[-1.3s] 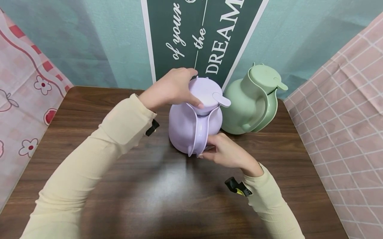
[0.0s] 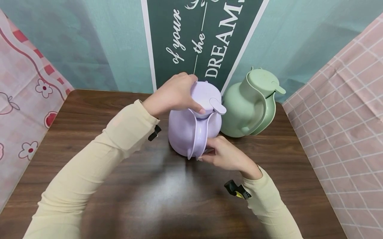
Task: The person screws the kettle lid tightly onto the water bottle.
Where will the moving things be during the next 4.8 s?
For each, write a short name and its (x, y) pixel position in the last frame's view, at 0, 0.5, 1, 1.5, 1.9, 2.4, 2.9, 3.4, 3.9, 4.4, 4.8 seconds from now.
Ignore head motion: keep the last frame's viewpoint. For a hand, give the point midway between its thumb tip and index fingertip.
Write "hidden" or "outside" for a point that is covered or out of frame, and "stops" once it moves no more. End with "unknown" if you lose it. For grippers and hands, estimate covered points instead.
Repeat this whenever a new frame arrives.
left hand: (204, 97) (203, 95) (201, 94) (203, 94) (203, 96) (201, 95) (200, 93) (203, 107) (203, 109) (195, 104) (188, 94)

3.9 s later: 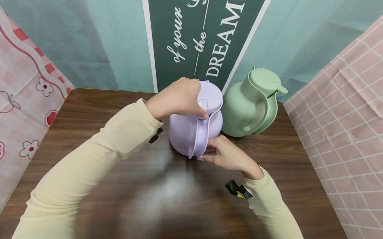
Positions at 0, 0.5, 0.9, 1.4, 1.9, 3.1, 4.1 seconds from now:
left hand: (205, 109) (196, 103) (189, 93) (188, 85) (188, 92) (197, 94) (201, 96)

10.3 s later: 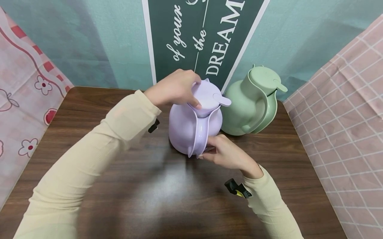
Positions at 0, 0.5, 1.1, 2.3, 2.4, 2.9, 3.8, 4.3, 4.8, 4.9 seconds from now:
left hand: (203, 93) (204, 94) (205, 102) (205, 100) (205, 101) (205, 97) stops

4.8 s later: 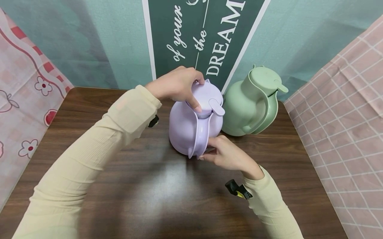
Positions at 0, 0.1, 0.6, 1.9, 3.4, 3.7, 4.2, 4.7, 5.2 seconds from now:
left hand: (205, 95) (205, 95) (205, 96) (198, 90) (175, 136) (177, 139) stops

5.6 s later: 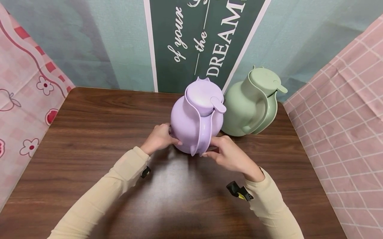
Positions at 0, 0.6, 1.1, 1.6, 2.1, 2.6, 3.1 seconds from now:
purple kettle lid: (205, 94) (208, 89) (209, 84) (210, 79) (210, 76) (210, 74) hidden
purple kettle: (197, 123) (199, 118) (200, 112) (202, 108) (202, 105) (202, 103) hidden
left hand: (181, 139) (184, 134) (186, 126) (187, 119) (187, 116) (187, 115) unknown
right hand: (205, 153) (207, 146) (208, 138) (210, 133) (210, 129) (210, 127) unknown

